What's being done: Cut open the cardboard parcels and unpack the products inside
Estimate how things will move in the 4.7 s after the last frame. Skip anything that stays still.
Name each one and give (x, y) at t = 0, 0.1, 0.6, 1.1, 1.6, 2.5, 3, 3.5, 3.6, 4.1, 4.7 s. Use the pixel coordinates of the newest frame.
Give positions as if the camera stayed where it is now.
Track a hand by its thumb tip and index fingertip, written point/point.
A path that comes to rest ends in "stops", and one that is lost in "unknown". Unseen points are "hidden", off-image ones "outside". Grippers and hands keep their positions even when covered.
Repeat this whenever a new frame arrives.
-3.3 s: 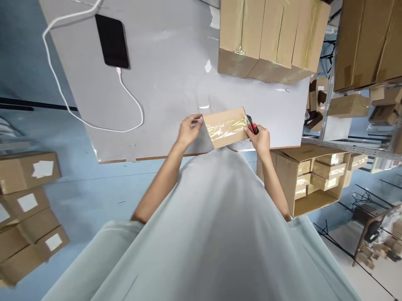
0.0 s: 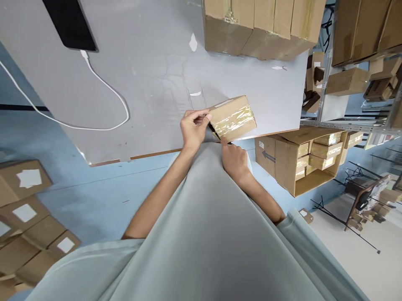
taped cardboard parcel: (231, 119) (231, 117) (239, 113) (231, 114) (230, 116) (237, 116) (217, 121) (209, 114) (215, 110) (219, 109) (217, 112)
red and black utility knife: (214, 131) (215, 132) (257, 125) (253, 117) (251, 112) (272, 111) (266, 113) stops
left hand: (211, 112)/(210, 110) (210, 109)/(208, 107) (245, 115)/(243, 105) (247, 118)/(244, 108) (248, 120)/(247, 108) (244, 120)/(236, 102) (208, 125)/(191, 116) (185, 111)/(181, 112) (192, 107)/(190, 110) (196, 118)/(193, 110) (200, 139)/(206, 140)
right hand: (225, 151)/(222, 135) (226, 150)/(222, 134) (258, 130)/(258, 117) (254, 119)/(253, 104) (248, 117)/(251, 105) (270, 112)/(273, 104) unknown

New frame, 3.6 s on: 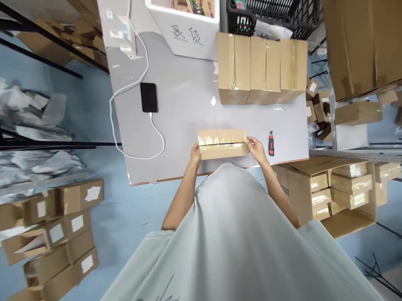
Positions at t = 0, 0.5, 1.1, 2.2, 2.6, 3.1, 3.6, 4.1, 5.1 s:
taped cardboard parcel: (222, 144) (222, 144) (224, 145) (235, 147) (233, 144) (214, 169) stops
flat pink product box: hidden hidden hidden (242, 146) (239, 141) (221, 122) (206, 114) (213, 120) (221, 118)
left hand: (206, 143)/(204, 144) (206, 151)/(205, 145) (208, 167)/(214, 168) (235, 154)/(235, 151) (231, 146)/(234, 146) (214, 129)/(217, 129) (207, 134)/(218, 128) (188, 130)/(193, 118) (209, 135)/(202, 117)
right hand: (245, 140)/(244, 139) (246, 138)/(247, 130) (242, 119)/(240, 118) (253, 149)/(249, 139) (256, 147)/(250, 139) (243, 137)/(239, 126) (209, 137)/(209, 117) (228, 125)/(221, 131) (227, 124)/(225, 129)

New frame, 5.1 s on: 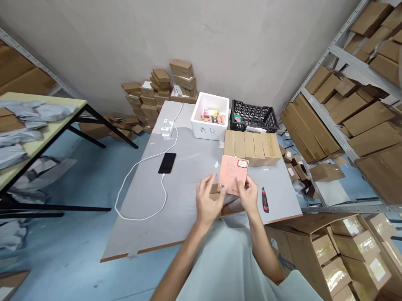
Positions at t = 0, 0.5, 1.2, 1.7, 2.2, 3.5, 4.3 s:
flat pink product box: (233, 175) (220, 175) (228, 177) (225, 173) (232, 181) (228, 190) (226, 189)
left hand: (225, 186)/(221, 175) (215, 183)/(216, 184) (222, 185)/(223, 183) (222, 187)/(222, 187) (220, 188)/(217, 181) (215, 191)/(215, 186) (214, 190)/(217, 187)
right hand: (237, 177)/(234, 181) (232, 181)/(233, 171) (238, 179)/(231, 177) (229, 186)/(228, 178) (237, 184)/(231, 183) (241, 190)/(235, 185) (240, 186)/(233, 187)

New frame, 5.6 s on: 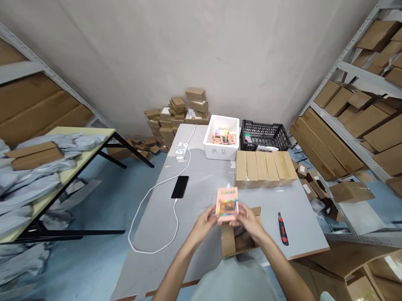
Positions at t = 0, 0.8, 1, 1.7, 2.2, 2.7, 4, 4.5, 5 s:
taped cardboard parcel: (240, 235) (240, 235) (243, 228) outside outside hidden outside outside outside
left hand: (224, 211)/(223, 203) (231, 245)/(223, 243) (232, 244)/(225, 243) outside unknown
right hand: (233, 211)/(233, 202) (271, 233)/(267, 232) (269, 232)/(262, 231) outside outside unknown

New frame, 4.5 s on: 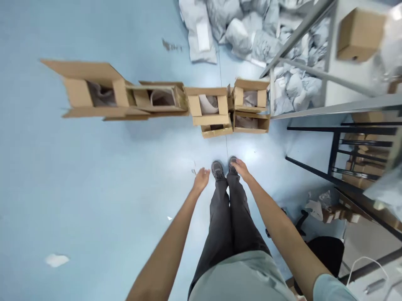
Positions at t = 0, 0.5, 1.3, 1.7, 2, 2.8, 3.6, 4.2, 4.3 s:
right hand: (230, 161)/(232, 157) (287, 250)/(281, 239) outside outside outside outside outside outside unknown

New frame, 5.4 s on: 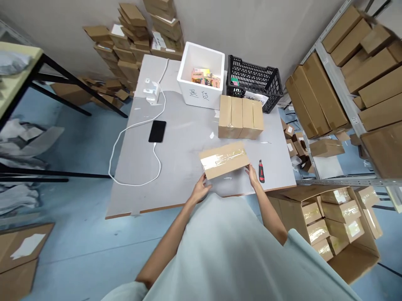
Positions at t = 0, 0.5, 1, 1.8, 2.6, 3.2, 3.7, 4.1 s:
taped cardboard parcel: (224, 161) (225, 168) (225, 168) (225, 169) (218, 172) (220, 167) stops
left hand: (212, 184)/(207, 170) (209, 177)/(201, 167) (203, 179)/(203, 176) (203, 175)/(200, 172) (206, 190)/(203, 181) (203, 178)/(202, 175) (192, 183)/(195, 180) (192, 183)/(199, 181)
right hand: (251, 161)/(244, 162) (247, 166)/(245, 161) (250, 169)/(247, 168) (247, 167)/(244, 172) (237, 183)/(236, 173) (239, 173)/(237, 175) (241, 180)/(239, 176) (241, 180)/(239, 177)

